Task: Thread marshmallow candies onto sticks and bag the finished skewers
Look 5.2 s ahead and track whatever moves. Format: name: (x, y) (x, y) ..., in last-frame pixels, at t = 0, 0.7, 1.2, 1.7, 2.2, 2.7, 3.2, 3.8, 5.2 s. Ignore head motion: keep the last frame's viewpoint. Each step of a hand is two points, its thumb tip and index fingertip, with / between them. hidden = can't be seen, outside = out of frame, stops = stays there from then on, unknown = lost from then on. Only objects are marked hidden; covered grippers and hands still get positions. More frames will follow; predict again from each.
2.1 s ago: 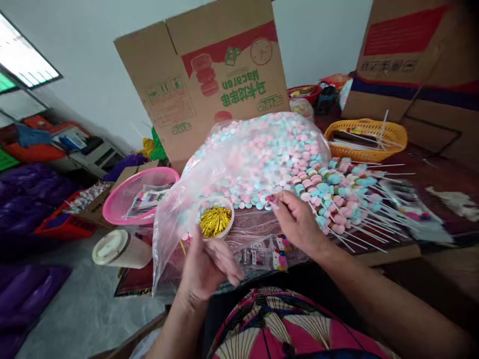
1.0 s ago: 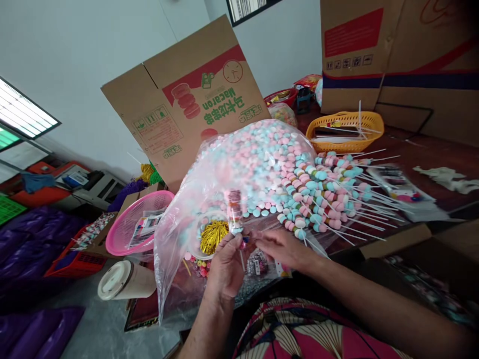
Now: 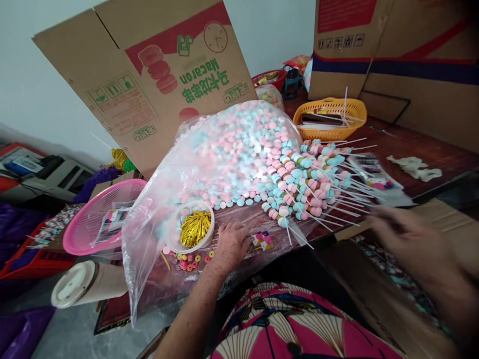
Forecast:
clear printed candy bag: (253, 240) (251, 241) (251, 229) (244, 229) (230, 223) (218, 228) (225, 241) (190, 227) (191, 228)
marshmallow skewer: hidden hidden hidden hidden (294, 180) (267, 208) (265, 230) (226, 231) (218, 241)
left hand: (250, 237)/(252, 240) (257, 244)/(260, 248) (251, 240)/(252, 249) (249, 237)/(250, 245) (230, 236)/(238, 239) (215, 240)/(225, 239) (227, 231)/(228, 234) (190, 198)/(202, 199) (184, 209)/(203, 205)

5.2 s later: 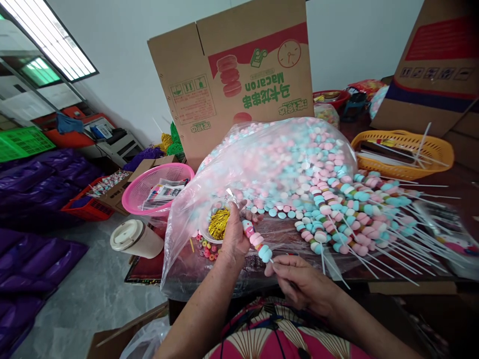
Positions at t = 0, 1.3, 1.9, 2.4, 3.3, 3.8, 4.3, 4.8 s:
clear printed candy bag: (242, 219) (241, 222) (241, 227) (249, 229) (238, 228) (247, 223) (252, 223) (244, 227)
marshmallow skewer: (256, 240) (259, 233) (256, 240) (261, 240) (255, 241) (260, 238) (265, 235) (259, 239)
left hand: (231, 201)/(246, 202) (229, 207)/(240, 210) (241, 208)/(246, 204) (248, 215)/(259, 227) (226, 206)/(239, 212) (244, 212)/(253, 209) (253, 217)/(260, 225) (228, 210)/(242, 212)
right hand: (271, 264)/(267, 277) (286, 252)/(275, 242) (270, 257)/(270, 274) (272, 256)/(275, 273) (281, 257)/(273, 256) (274, 255)/(272, 269) (281, 253)/(280, 265) (282, 256)/(278, 262)

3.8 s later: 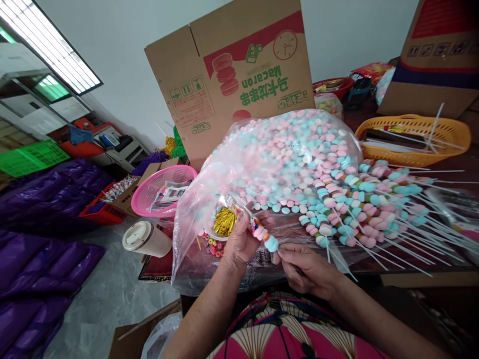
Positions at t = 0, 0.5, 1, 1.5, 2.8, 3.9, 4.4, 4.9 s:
clear printed candy bag: (249, 219) (253, 219) (246, 224) (250, 228) (257, 224) (254, 243) (247, 285) (237, 293)
marshmallow skewer: (261, 233) (268, 230) (262, 234) (261, 238) (257, 226) (257, 241) (247, 283) (238, 290)
left hand: (244, 209)/(253, 206) (254, 213)/(262, 220) (230, 207)/(244, 209) (251, 216)/(260, 214) (269, 227)/(281, 243) (257, 238)/(259, 253) (258, 263)/(265, 268) (249, 266)/(243, 270)
right hand: (276, 249)/(275, 262) (284, 248)/(284, 259) (285, 250)/(281, 257) (273, 251)/(275, 266) (269, 249)/(274, 261) (269, 234)/(269, 241) (252, 246)/(260, 257) (249, 268)/(238, 268)

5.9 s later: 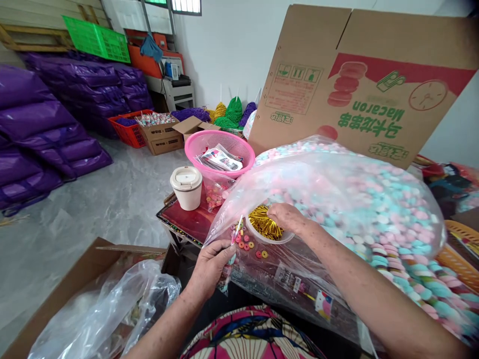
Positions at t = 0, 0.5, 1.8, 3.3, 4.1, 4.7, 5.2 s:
clear printed candy bag: (228, 267) (243, 270) (269, 259) (298, 305) (365, 240) (403, 287) hidden
marshmallow skewer: (230, 259) (245, 262) (271, 253) (301, 300) (363, 242) (403, 287) hidden
gold twist tie: hidden hidden (281, 234) (314, 269) (350, 272) hidden hidden
clear printed candy bag: (305, 291) (305, 291) (305, 291) hidden hidden hidden (314, 273)
left hand: (237, 245)/(235, 252) (254, 246)/(251, 254) (280, 236)/(273, 240) (322, 279)/(312, 276) (350, 257)/(347, 279) (393, 329)/(380, 321) (326, 280)/(321, 282)
right hand: (266, 217)/(268, 220) (262, 218)/(261, 213) (288, 241)/(290, 246) (317, 282)/(317, 296) (352, 272)/(351, 288) (411, 311)/(395, 291) unknown

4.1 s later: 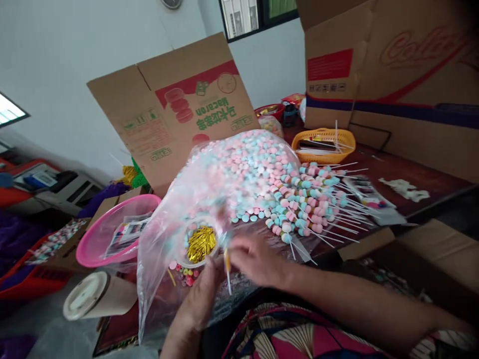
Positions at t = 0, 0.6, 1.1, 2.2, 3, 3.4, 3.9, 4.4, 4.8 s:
clear printed candy bag: (223, 227) (265, 230) hidden hidden hidden hidden hidden hidden hidden
marshmallow skewer: (223, 229) (265, 230) hidden hidden hidden hidden hidden hidden hidden
clear printed candy bag: hidden hidden (260, 252) (258, 253) (236, 248) (236, 249) (239, 255) (243, 258) (244, 246)
marshmallow skewer: hidden hidden hidden hidden (303, 202) (271, 240) (276, 244) (276, 249) (270, 248)
left hand: (206, 260)/(232, 264) (277, 263)/(277, 260) (259, 256)/(260, 258) (261, 263)/(257, 263) (228, 258)/(236, 247) (229, 256)/(236, 250) (232, 258)/(241, 259) (238, 254)/(239, 265) (241, 245)/(245, 247)
right hand: (233, 255)/(236, 268) (273, 243)/(266, 236) unknown

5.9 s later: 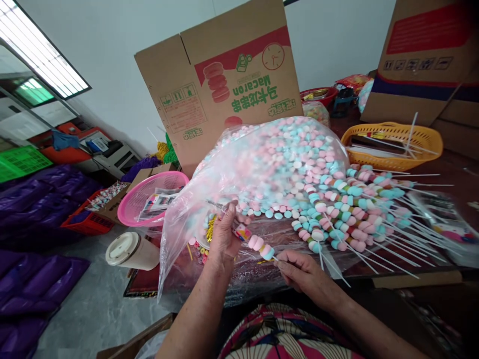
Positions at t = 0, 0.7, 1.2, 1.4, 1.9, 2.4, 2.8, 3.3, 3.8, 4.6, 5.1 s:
clear printed candy bag: (233, 223) (232, 222) (239, 228) (243, 226) (241, 225) (237, 228) (240, 230) (241, 229) (241, 225) (249, 220) (241, 225)
marshmallow skewer: (257, 243) (261, 240) (259, 240) (259, 241) (262, 238) (259, 240) (261, 239) (259, 244) (259, 241) (268, 233) (264, 238)
left hand: (231, 203)/(236, 205) (221, 213)/(236, 204) (228, 212)/(244, 211) (231, 214)/(251, 218) (231, 204)/(234, 203) (226, 213)/(234, 216) (230, 206)/(242, 213) (237, 209)/(243, 206) (236, 208)/(245, 207) (245, 216)/(250, 217) (257, 221)/(261, 236)
right hand: (278, 260)/(286, 278) (282, 258)/(291, 275) (286, 262)/(276, 259) (283, 261)/(275, 261) (288, 257)/(285, 266) (287, 257)/(280, 260) (288, 260)/(279, 262) (278, 264)/(286, 280) (278, 262)/(276, 273) (286, 254)/(279, 259) (286, 254)/(278, 256)

